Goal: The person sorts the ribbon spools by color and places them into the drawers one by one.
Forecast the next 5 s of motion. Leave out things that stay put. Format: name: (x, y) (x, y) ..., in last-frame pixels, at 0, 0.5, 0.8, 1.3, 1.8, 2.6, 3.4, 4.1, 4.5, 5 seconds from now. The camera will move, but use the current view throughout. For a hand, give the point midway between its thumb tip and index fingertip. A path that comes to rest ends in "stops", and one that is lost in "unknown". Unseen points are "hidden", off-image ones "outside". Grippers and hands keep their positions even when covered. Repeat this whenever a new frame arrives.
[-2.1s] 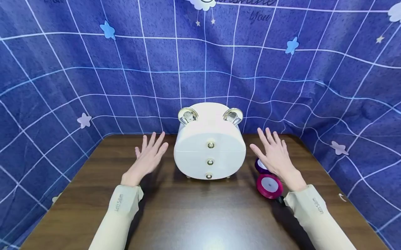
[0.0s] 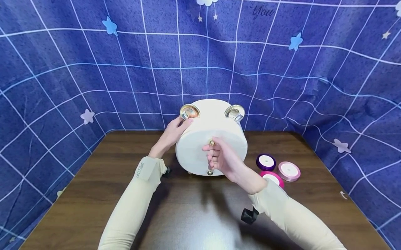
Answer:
white arched top drawer with gold knob: (212, 142) (212, 148) (212, 152) (211, 157) (213, 161) stops
dark purple ribbon spool: (266, 162) (266, 162) (266, 162) (266, 162) (266, 162) (266, 162) (263, 159) (262, 144) (257, 135) (237, 133)
right hand: (204, 144) (204, 150) (205, 155) (205, 163) (206, 168) (254, 140) (254, 156) (252, 140) (246, 132) (224, 130)

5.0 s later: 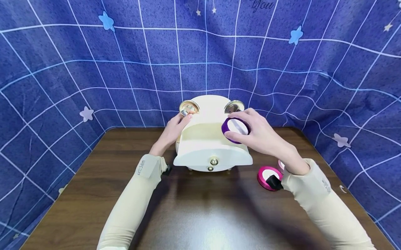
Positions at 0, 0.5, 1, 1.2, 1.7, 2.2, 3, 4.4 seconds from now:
white arched top drawer with gold knob: (214, 158) (214, 158) (214, 158) (214, 158) (214, 158) (212, 157) (213, 145) (212, 138)
dark purple ribbon spool: (236, 129) (219, 132) (215, 134) (213, 143) (213, 143) (213, 143) (213, 143) hidden
right hand: (224, 127) (206, 132) (203, 133) (207, 131) (205, 177) (204, 164) (205, 150) (201, 158)

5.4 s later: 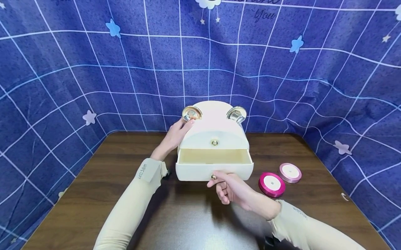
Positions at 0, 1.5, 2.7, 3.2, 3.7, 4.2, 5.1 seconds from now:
white rectangular middle drawer with gold knob: (214, 172) (215, 180) stops
magenta ribbon spool: (272, 185) (272, 185) (269, 171) (267, 156) (248, 151) (229, 155) (225, 158)
right hand: (206, 179) (257, 156) (256, 168) (254, 154) (235, 150) (216, 154) (212, 159)

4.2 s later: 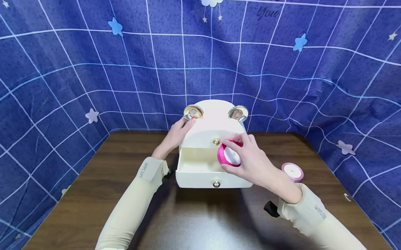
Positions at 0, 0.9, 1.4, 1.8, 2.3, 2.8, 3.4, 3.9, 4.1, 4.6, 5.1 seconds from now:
white rectangular middle drawer with gold knob: (216, 179) (216, 179) (216, 179) (216, 179) (217, 179) (216, 172) (215, 160) (216, 157) stops
magenta ribbon spool: (231, 155) (227, 157) (224, 163) (221, 166) (221, 166) (221, 159) (220, 149) hidden hidden hidden hidden
right hand: (217, 154) (213, 158) (214, 162) (220, 171) (207, 189) (208, 180) (209, 167) (207, 176) (208, 175) (207, 175) (207, 183)

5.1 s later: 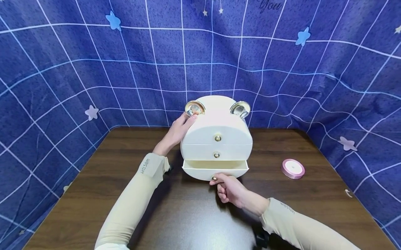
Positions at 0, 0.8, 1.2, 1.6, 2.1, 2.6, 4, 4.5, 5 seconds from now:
white curved bottom drawer with gold knob: (215, 175) (216, 191) stops
light pink ribbon spool: (293, 168) (293, 168) (293, 168) (293, 168) (293, 168) (291, 167) (252, 166) (230, 170) (217, 178)
right hand: (208, 180) (209, 198) (209, 200) (225, 182) (273, 153) (278, 164) (238, 165) (218, 170) (208, 171)

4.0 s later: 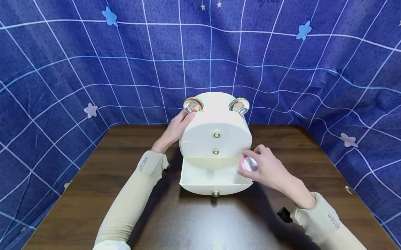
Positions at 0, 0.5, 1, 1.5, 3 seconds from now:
white curved bottom drawer with gold knob: (216, 190) (216, 190) (216, 190) (216, 190) (213, 172)
light pink ribbon spool: (251, 164) (229, 168) (216, 175) (214, 178) (213, 163)
right hand: (237, 163) (216, 168) (207, 168) (209, 208) (206, 178)

